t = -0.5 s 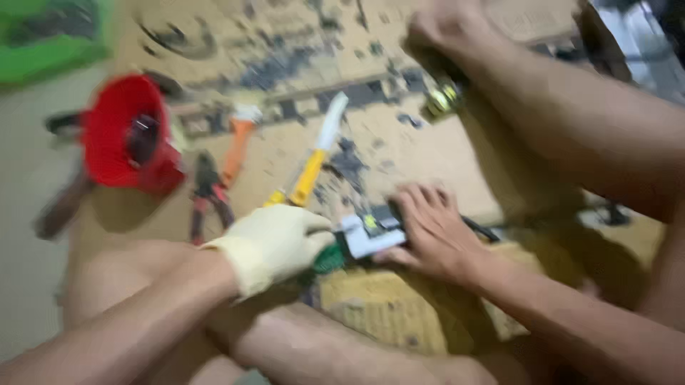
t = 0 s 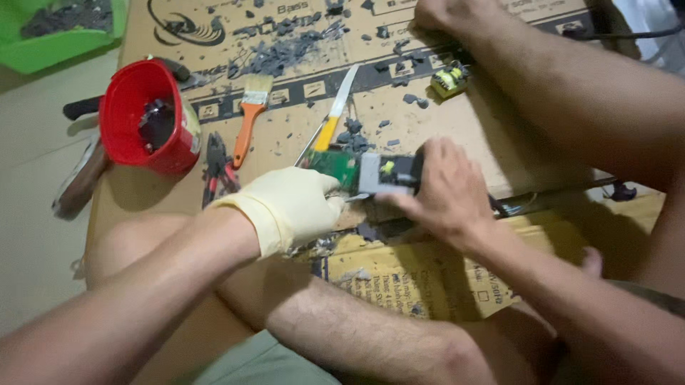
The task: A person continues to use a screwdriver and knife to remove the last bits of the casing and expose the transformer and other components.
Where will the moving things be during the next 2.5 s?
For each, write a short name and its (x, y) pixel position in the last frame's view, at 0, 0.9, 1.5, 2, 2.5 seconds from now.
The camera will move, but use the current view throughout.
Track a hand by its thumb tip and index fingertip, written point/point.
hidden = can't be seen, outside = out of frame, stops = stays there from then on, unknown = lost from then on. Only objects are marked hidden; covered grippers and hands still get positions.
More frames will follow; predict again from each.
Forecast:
green circuit board with transformer and metal heatsink: (368, 172) (367, 211) (361, 200) (369, 189) (378, 164)
small gray metal prying tool: (354, 198) (343, 218) (345, 218) (340, 221) (337, 209)
left hand: (344, 202)/(339, 209) (331, 221)/(331, 235) (332, 226)/(331, 239) (340, 239)/(330, 242) (335, 226)/(328, 227)
right hand: (385, 194)/(421, 162) (381, 233)/(388, 207) (387, 214)/(391, 202) (394, 227)/(399, 172) (414, 154)/(419, 164)

